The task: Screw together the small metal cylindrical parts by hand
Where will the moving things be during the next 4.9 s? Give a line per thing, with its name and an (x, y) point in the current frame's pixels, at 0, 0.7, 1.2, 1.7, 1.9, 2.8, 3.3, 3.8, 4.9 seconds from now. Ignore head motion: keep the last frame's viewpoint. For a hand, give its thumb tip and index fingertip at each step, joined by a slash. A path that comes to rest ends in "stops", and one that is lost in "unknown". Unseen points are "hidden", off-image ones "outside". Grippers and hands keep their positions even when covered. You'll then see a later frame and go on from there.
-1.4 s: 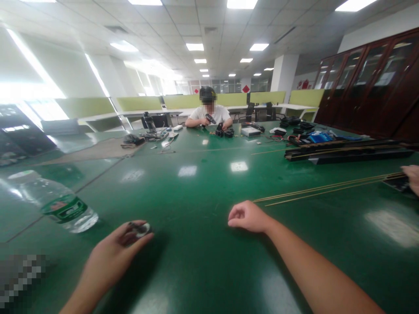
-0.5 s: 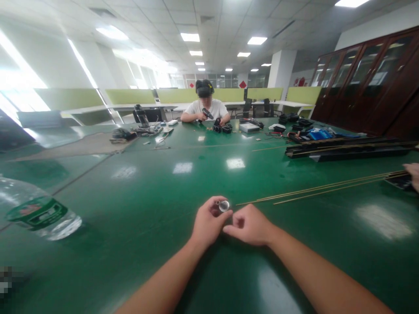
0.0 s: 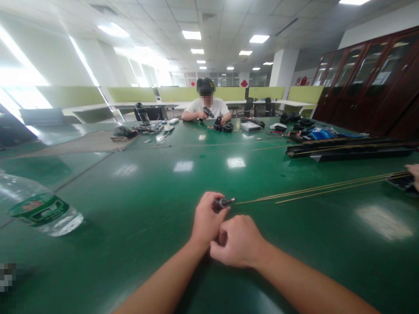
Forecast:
small metal cylindrical part with stem: (223, 203) (222, 205) (226, 205) (229, 207) (229, 207) (226, 205) (226, 204) (224, 202) (180, 197)
left hand: (226, 208)/(225, 201) (222, 209)/(222, 204) (227, 211)/(225, 200) (233, 212)/(230, 204) (233, 212)/(231, 203) (229, 209)/(228, 200) (228, 208)/(226, 198) (227, 206)/(225, 197) (193, 198)/(191, 193)
right hand: (213, 244)/(222, 247) (222, 233)/(229, 240) (239, 212)/(232, 201) (237, 210)/(233, 206) (237, 211)/(233, 208) (238, 207)/(236, 205) (238, 206)/(238, 203) (239, 205)/(239, 203) (245, 190)/(251, 206)

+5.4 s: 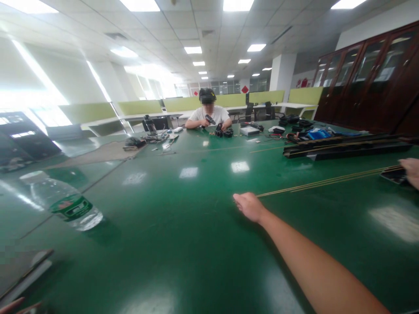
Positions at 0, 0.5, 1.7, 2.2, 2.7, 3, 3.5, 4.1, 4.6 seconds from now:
small metal cylindrical part with stem: hidden hidden hidden hidden (139, 239) (219, 205) (223, 204) (223, 207) (225, 202)
right hand: (234, 195)/(241, 209) (229, 202)/(241, 213) (228, 215)/(236, 216) (238, 208)/(234, 213) (243, 210)/(237, 215) (242, 211)/(236, 216) stops

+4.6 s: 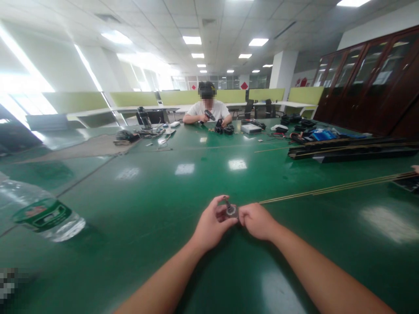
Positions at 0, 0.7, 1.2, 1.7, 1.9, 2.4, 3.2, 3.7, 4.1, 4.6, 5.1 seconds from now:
small metal cylindrical part with stem: (230, 209) (230, 207) (232, 209) (233, 210) (232, 213) (229, 212) (231, 211) (230, 211) (230, 210) (228, 208) (211, 195)
left hand: (238, 220)/(229, 199) (237, 217)/(227, 197) (238, 218)/(229, 199) (239, 221)/(232, 202) (238, 221)/(231, 203) (234, 218)/(231, 208) (236, 217)/(232, 206) (235, 217)/(231, 206) (234, 216)/(230, 205) (232, 214)/(228, 204) (212, 198)/(206, 197)
right hand: (246, 220)/(241, 227) (245, 219)/(241, 227) (243, 221)/(240, 230) (241, 221)/(238, 229) (244, 217)/(238, 224) (243, 219)/(235, 210) (238, 215)/(236, 213) (238, 214)/(237, 212) (239, 214)/(239, 211) (242, 211)/(243, 209) (246, 196)/(247, 206)

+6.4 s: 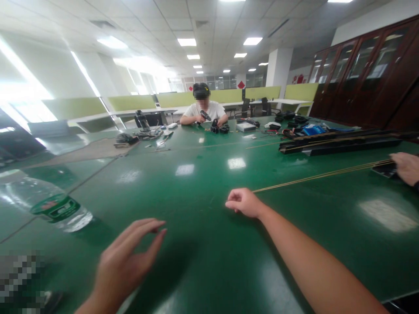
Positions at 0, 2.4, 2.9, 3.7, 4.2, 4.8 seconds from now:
small metal cylindrical part with stem: hidden (138, 221) (220, 203) (222, 204) (221, 197) (222, 194)
right hand: (226, 206)/(230, 205) (226, 212)/(226, 210) (230, 211)/(230, 213) (228, 213)/(232, 216) (227, 211)/(232, 212) (229, 203)/(228, 198)

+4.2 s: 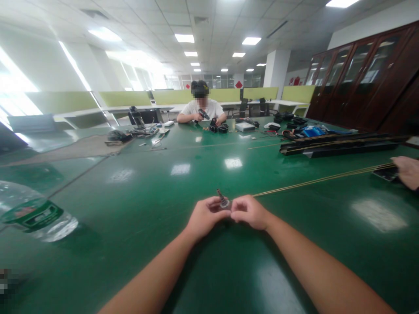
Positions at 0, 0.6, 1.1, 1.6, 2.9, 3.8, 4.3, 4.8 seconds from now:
small metal cylindrical part with stem: (224, 201) (224, 198) (225, 201) (225, 202) (222, 201) (195, 190) hidden hidden
left hand: (232, 213)/(230, 202) (227, 205)/(224, 193) (227, 206)/(225, 198) (228, 208)/(225, 199) (226, 205)/(222, 197) (195, 197)/(193, 193) unknown
right hand: (231, 217)/(235, 218) (232, 208)/(231, 202) (230, 208)/(228, 201) (230, 207)/(228, 204) (234, 204)/(234, 201) (239, 189)/(242, 201) (234, 191)/(239, 205) (229, 207)/(232, 209)

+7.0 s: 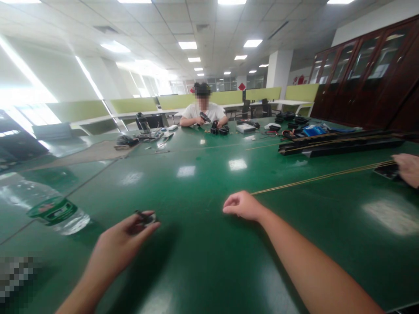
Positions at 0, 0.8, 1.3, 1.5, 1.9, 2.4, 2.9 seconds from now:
small metal cylindrical part with stem: (147, 218) (219, 197) (216, 194) (217, 194) (220, 194) (214, 192) (215, 195)
left hand: (158, 224)/(153, 216) (224, 203)/(218, 189) (222, 199)/(215, 188) (223, 200)/(216, 188) (223, 201)/(221, 193) (219, 197)/(218, 191) (221, 199)/(217, 192)
right hand: (223, 211)/(224, 209) (225, 211)/(222, 194) (225, 210)/(221, 194) (225, 210)/(220, 193) (225, 210)/(220, 194) (225, 210)/(219, 192) (228, 204)/(225, 189)

